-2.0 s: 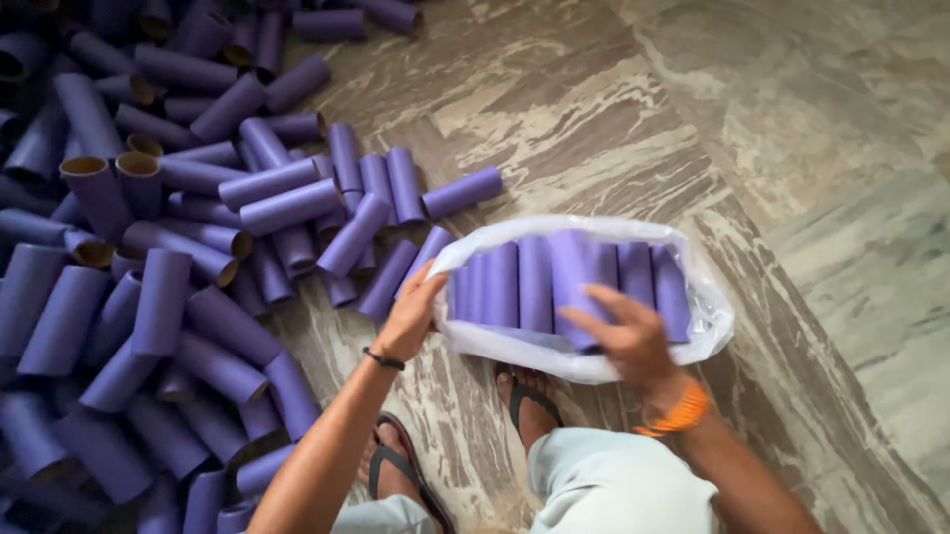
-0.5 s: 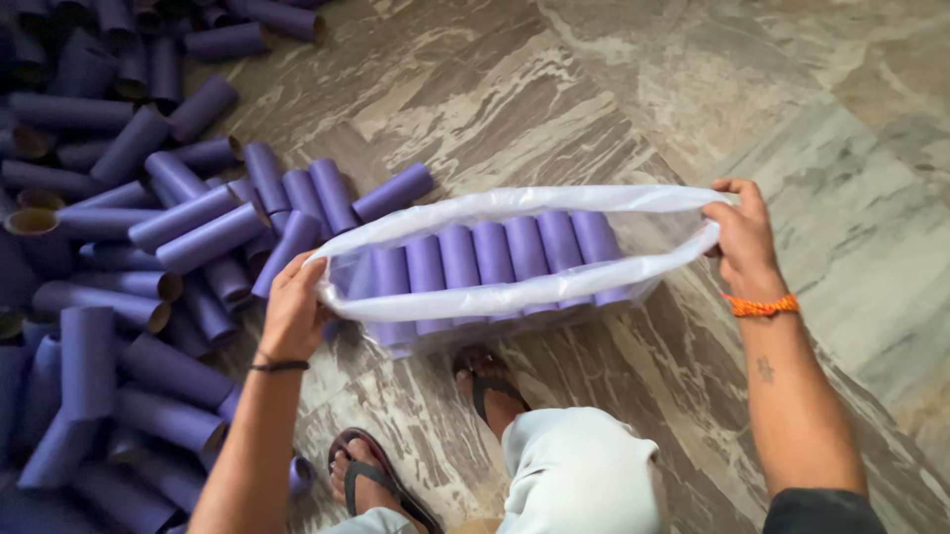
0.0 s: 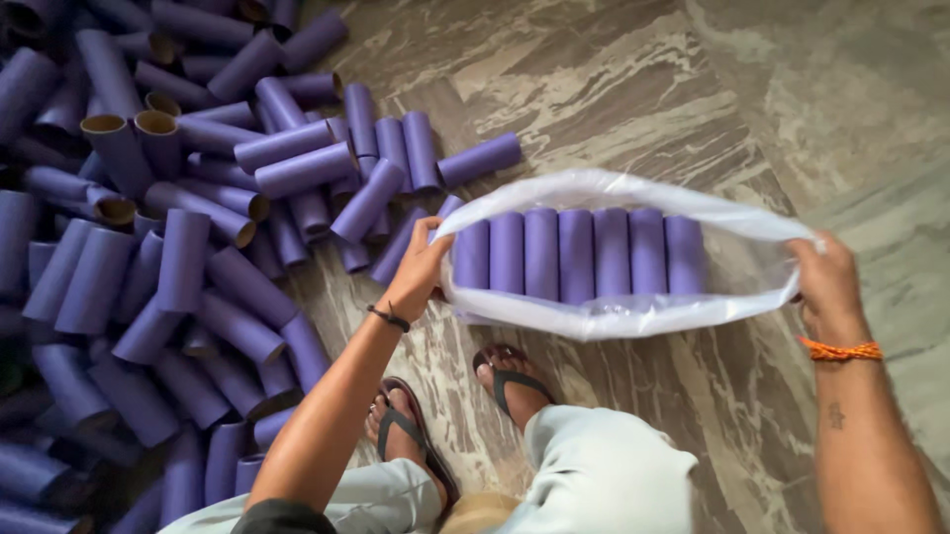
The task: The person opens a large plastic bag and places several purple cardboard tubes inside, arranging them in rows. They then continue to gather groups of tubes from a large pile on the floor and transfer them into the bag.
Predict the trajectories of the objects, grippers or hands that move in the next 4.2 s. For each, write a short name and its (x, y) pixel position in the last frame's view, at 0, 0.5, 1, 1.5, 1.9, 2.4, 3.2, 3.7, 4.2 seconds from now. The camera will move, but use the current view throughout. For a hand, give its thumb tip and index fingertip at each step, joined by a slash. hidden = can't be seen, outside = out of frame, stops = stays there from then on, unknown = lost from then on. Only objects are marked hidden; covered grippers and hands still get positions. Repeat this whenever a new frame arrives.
translucent white plastic bag: (609, 258) (599, 245) (484, 241) stops
bunch of purple cardboard tubes: hidden hidden (219, 450) (237, 448) (236, 318) (346, 348) (256, 244) (141, 179) (238, 187)
bunch of purple cardboard tubes: hidden hidden (213, 533) (265, 528) (223, 493) (252, 531) (278, 465) (171, 316) (170, 358)
left hand: (447, 237)/(446, 228) (394, 282)/(365, 237) (269, 488)/(243, 484) outside (237, 533)/(218, 533) outside (264, 508)/(256, 500) (228, 332)/(218, 321) (219, 385)/(199, 384)
right hand: (794, 242)/(789, 236) (685, 217)/(716, 183) (345, 370)/(310, 353) (281, 428)/(255, 418) (274, 339)/(274, 347) (365, 352)/(357, 357) (290, 243)/(277, 232) (178, 190)/(170, 194) (272, 190)/(261, 185)

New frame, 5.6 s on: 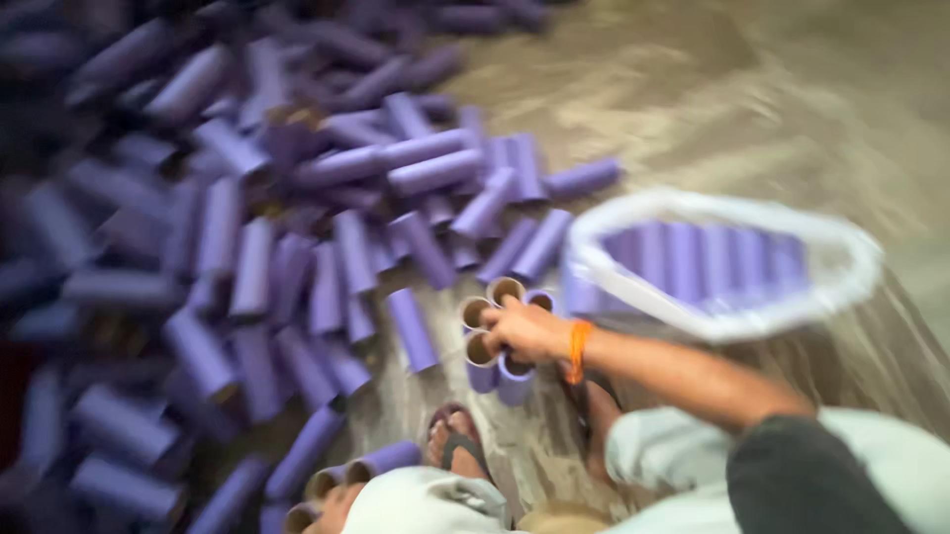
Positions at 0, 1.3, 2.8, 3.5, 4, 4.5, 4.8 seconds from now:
translucent white plastic bag: (715, 267) (681, 289) (701, 294) (650, 284) (629, 298) (646, 309) (649, 312)
bunch of purple cardboard tubes: (505, 338) (768, 280) (768, 280) (768, 280) (747, 292) (754, 306) (793, 293)
bunch of purple cardboard tubes: (344, 487) (643, 279) stops
left hand: (339, 521)/(333, 494) (632, 214)/(614, 213) (615, 258)/(616, 254) (541, 249)/(531, 247) (832, 315)/(832, 296) (840, 335)/(841, 298) (821, 345)/(820, 309)
right hand: (518, 361)/(503, 361) (882, 246)/(899, 220) (923, 290)/(901, 283) (941, 280)/(935, 262) (915, 306)/(910, 284) (906, 302)/(907, 268) outside

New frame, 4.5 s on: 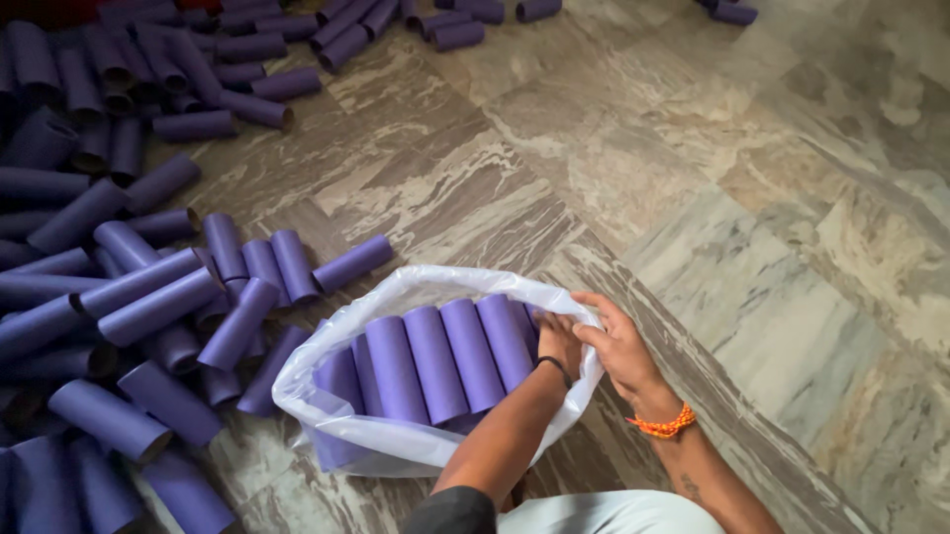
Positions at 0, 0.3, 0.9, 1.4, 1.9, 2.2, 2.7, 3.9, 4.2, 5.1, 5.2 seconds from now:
translucent white plastic bag: (438, 371) (443, 372) (449, 374) (457, 347) (407, 355) stops
bunch of purple cardboard tubes: (517, 341) (509, 341) (494, 346) (396, 369) hidden hidden hidden hidden hidden hidden hidden
bunch of purple cardboard tubes: hidden hidden hidden outside (117, 524) (152, 484) (160, 445) (167, 465) (147, 480) (104, 391) (80, 400)
left hand: (578, 349)/(571, 315) (539, 383)/(533, 348) (552, 404)/(555, 358) outside outside outside outside outside outside outside outside
right hand: (577, 329)/(572, 298) (613, 316)/(612, 288) (602, 335)/(601, 303) (364, 488)/(330, 458) (206, 516)/(168, 490) (216, 470)/(213, 467) (219, 445)/(213, 444) (214, 464)/(193, 472) (206, 478)/(193, 482) (159, 424)/(158, 403) (138, 438)/(135, 413)

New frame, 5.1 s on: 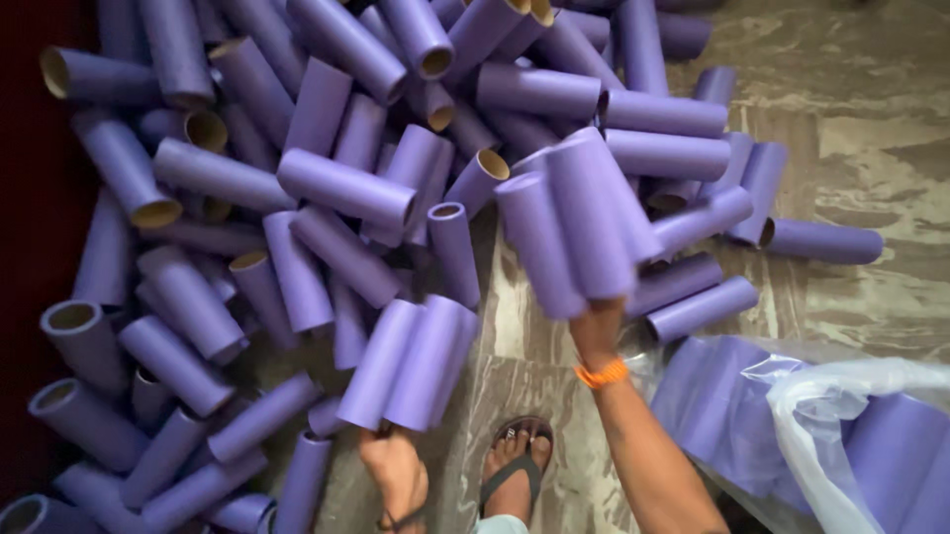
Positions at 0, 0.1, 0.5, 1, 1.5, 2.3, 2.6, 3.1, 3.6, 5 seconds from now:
translucent white plastic bag: (816, 433) (816, 433) (816, 433) (816, 433) (816, 433) (816, 433) (816, 433) (844, 491) (841, 464) (849, 532)
bunch of purple cardboard tubes: (576, 223) (547, 212) (552, 168) (566, 177) (562, 368) outside outside (927, 494) stops
bunch of purple cardboard tubes: (411, 363) (430, 373) (453, 355) (474, 368) (424, 402) outside (942, 517) outside outside outside
left hand: (404, 418)/(385, 402) (415, 430)/(397, 411) (459, 413)/(464, 390) (490, 398)/(501, 392) (443, 420)/(453, 417) outside outside (803, 371)/(789, 366) (876, 416)/(848, 393) (728, 526)/(747, 439)
right hand: (575, 282)/(584, 260) (545, 271)/(557, 248) (550, 228)/(558, 220) (588, 236)/(591, 225) (552, 415)/(535, 409) outside outside outside outside outside

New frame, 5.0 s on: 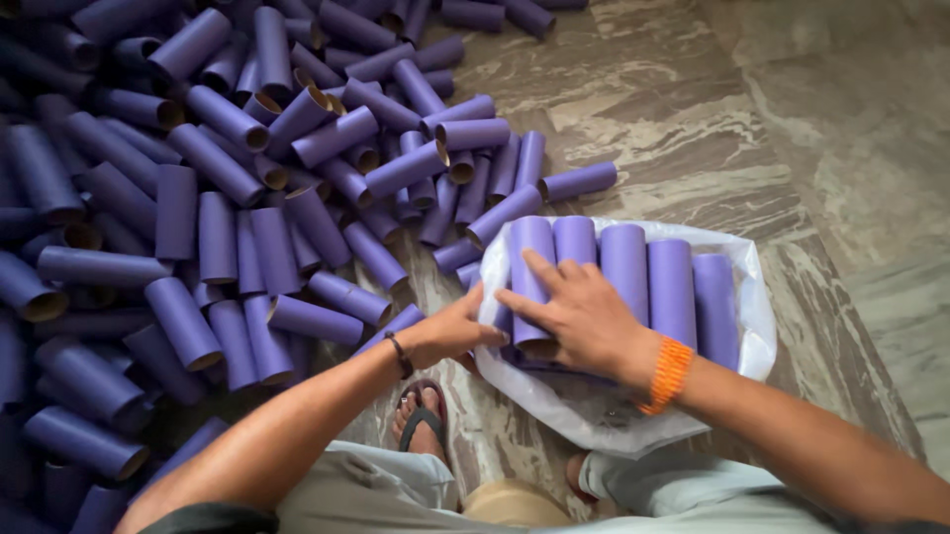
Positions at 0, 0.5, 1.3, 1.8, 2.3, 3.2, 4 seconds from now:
translucent white plastic bag: (623, 335) (620, 317) (614, 321) (611, 337) (608, 324) (604, 302) (575, 314)
bunch of purple cardboard tubes: (671, 297) (671, 297) (671, 297) (671, 297) (671, 297) (671, 297) (693, 325)
bunch of purple cardboard tubes: (557, 279) (549, 282) (539, 296) (550, 288) (574, 290) stops
left hand: (502, 331)/(501, 278) (482, 294)/(485, 276) (483, 309)/(491, 248) (503, 314)/(504, 249) (520, 288)/(527, 253) (460, 259)/(462, 248) (779, 412)/(805, 382)
right hand: (531, 348)/(511, 287) (569, 336)/(545, 282) (553, 343)/(545, 290) (526, 350)/(521, 329) (761, 302)/(762, 287) (882, 324)/(886, 299) (860, 341)/(884, 301)

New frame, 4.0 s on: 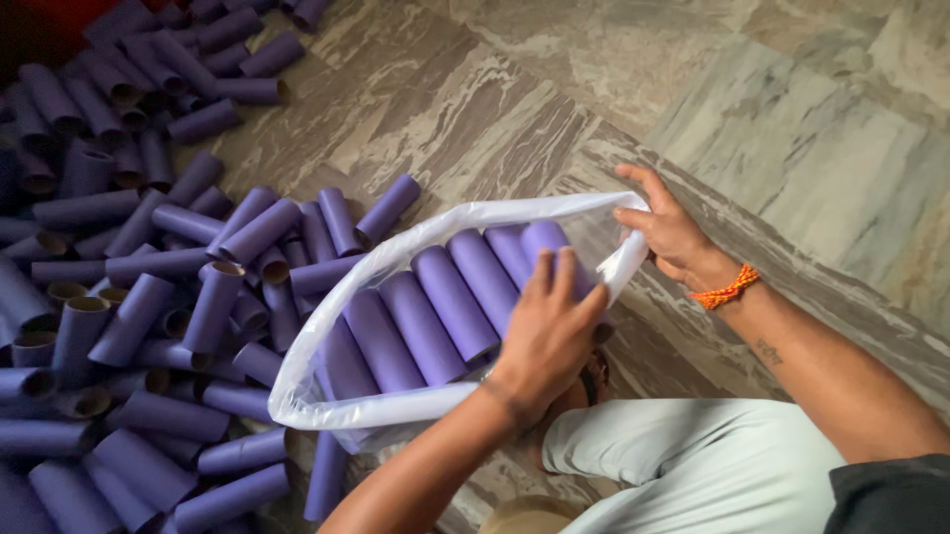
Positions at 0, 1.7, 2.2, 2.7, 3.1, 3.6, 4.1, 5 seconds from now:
translucent white plastic bag: (453, 319) hidden (291, 347) stops
bunch of purple cardboard tubes: hidden (324, 380) (343, 343) (251, 386) (219, 421) (192, 413) (208, 470) (270, 433)
bunch of purple cardboard tubes: hidden (229, 499) (253, 466) outside outside outside outside outside
left hand: (589, 324)/(590, 287) (299, 339)/(282, 318) (269, 519)/(270, 478) outside outside outside outside outside

